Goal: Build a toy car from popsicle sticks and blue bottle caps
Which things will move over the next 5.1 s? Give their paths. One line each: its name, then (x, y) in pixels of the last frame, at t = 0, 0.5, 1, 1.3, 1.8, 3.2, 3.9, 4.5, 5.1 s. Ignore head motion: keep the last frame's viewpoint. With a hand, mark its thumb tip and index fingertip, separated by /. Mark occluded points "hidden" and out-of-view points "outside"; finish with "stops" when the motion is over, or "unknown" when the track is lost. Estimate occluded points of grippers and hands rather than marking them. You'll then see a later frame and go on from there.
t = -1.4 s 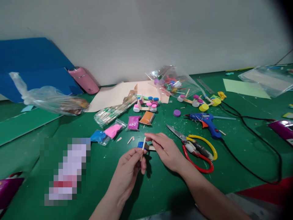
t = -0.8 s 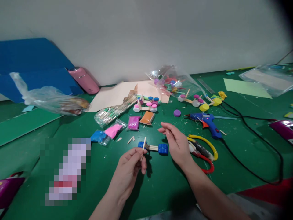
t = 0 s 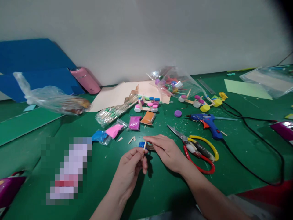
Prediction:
thin wooden stick: (144, 149) (144, 150) (145, 150) (144, 150) (143, 147) (145, 146) (145, 145) (145, 146) (161, 161)
left hand: (145, 150)/(148, 153) (145, 150)/(149, 152) (146, 150)/(150, 156) (146, 151)/(149, 156) (144, 150)/(146, 156) (144, 150)/(147, 156) (144, 149)/(147, 155) (145, 150)/(147, 156) (161, 167)/(163, 173)
right hand: (154, 144)/(142, 139) (153, 145)/(141, 141) (153, 145)/(141, 141) (154, 145)/(142, 140) (155, 144)/(149, 132) (151, 151)/(148, 136) (153, 147)/(149, 136) (160, 142)/(156, 129) (202, 160)/(199, 144)

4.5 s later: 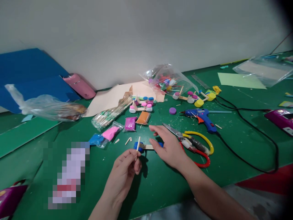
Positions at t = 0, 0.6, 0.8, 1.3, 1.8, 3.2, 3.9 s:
thin wooden stick: (138, 146) (154, 159) (153, 159) (147, 153) (154, 157) (150, 165) (150, 162)
scissors with red and yellow handles: (187, 142) (187, 143) (188, 142) (189, 170) (182, 173) (176, 180) (177, 180)
left hand: (138, 150)/(141, 156) (154, 165)/(157, 170) (154, 165)/(158, 170) (146, 159)/(150, 162) (147, 167)/(153, 166) (142, 173)/(149, 175) (141, 170)/(149, 170)
right hand: (152, 140)/(148, 128) (197, 155)/(193, 139) (199, 151)/(195, 140) (196, 186)/(184, 156) (187, 191)/(177, 156) (175, 194)/(171, 161) (177, 194)/(172, 160)

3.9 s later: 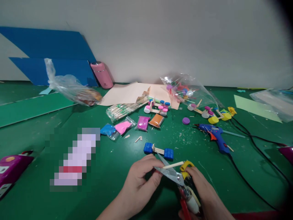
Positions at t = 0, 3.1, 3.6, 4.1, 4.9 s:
left hand: (162, 171)/(170, 173) (160, 174)/(162, 184) (165, 174)/(165, 185) (167, 174)/(169, 185) (167, 170)/(169, 181)

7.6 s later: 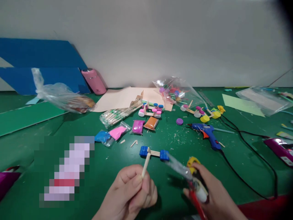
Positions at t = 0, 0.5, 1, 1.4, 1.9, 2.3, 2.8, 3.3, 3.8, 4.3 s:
thin wooden stick: (146, 166) (171, 172) (163, 178) (161, 177) (160, 174) (165, 174) (164, 171) (161, 171) (161, 168) (160, 169)
short wooden stick offcut: hidden hidden hidden hidden hidden (150, 171) (141, 173) (120, 164) (119, 154) (119, 154)
scissors with red and yellow handles: (195, 183) (193, 159) stops
left hand: (145, 175)/(148, 194) (161, 176)/(164, 184) (155, 182)/(161, 182) (153, 181)/(159, 179) (155, 177)/(159, 182) (151, 174)/(156, 177) (142, 175)/(143, 175) (118, 168)/(119, 161) (165, 170)/(170, 172) (162, 169)/(166, 172)
right hand: (188, 186)/(187, 167) (187, 176)/(183, 161) (167, 179)/(166, 186) (165, 177)/(165, 186) (163, 177)/(166, 191) (166, 175)/(158, 183) (165, 171)/(161, 180) (163, 171)/(157, 179) (161, 175)/(163, 154) (207, 173)/(202, 155)

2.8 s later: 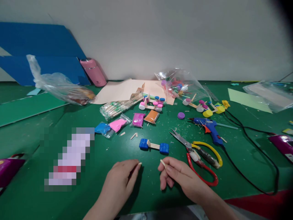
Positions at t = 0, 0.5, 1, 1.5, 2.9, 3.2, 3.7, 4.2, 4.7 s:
thin wooden stick: (163, 163) (160, 163) (160, 160) (159, 161) (156, 165) (157, 165) (160, 167) (160, 167) (168, 171)
short wooden stick offcut: (140, 164) (119, 155) (118, 145) stops
scissors with red and yellow handles: (195, 153) (195, 153) (195, 153) (194, 153) (188, 181) (187, 182) (186, 188) (186, 190) (195, 180)
left hand: (140, 166)/(142, 166) (118, 159)/(118, 152) (163, 162)/(169, 164) (161, 161)/(165, 164) (158, 165)/(164, 168) (158, 166)/(164, 171) (159, 169)/(167, 176) (161, 170)/(166, 183) (168, 169)/(173, 181)
right hand: (164, 163)/(160, 172) (161, 163)/(156, 171) (159, 167)/(163, 147) (206, 166)/(203, 150) (190, 201)/(182, 165) (188, 201)/(180, 167) (187, 204)/(179, 179) (183, 203)/(178, 180) (186, 188)/(188, 185)

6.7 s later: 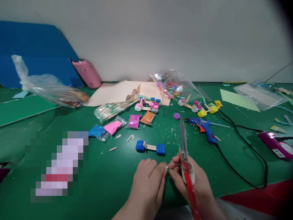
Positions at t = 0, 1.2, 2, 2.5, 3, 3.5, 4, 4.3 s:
thin wooden stick: (166, 169) (161, 164) (162, 169) (157, 172) (161, 173) (162, 172) (154, 169) (154, 167)
scissors with red and yellow handles: (186, 166) (191, 152) (188, 152) stops
blue hot glue gun: (204, 125) (204, 125) (204, 125) (202, 125) (212, 122) (193, 132) (181, 146) (179, 144)
left hand: (165, 171)/(168, 169) (160, 162)/(164, 170) (160, 173)/(165, 172) (153, 172)/(160, 168) (156, 174)/(162, 170) (157, 174)/(162, 172) (149, 173)/(154, 167) (149, 171)/(154, 165)
right hand: (168, 169)/(171, 163) (195, 158)/(197, 147) (188, 147)/(185, 142) (206, 136)/(207, 133) (219, 127)/(212, 130) (192, 146)/(195, 152) (182, 161)/(186, 167) (181, 159)/(183, 163)

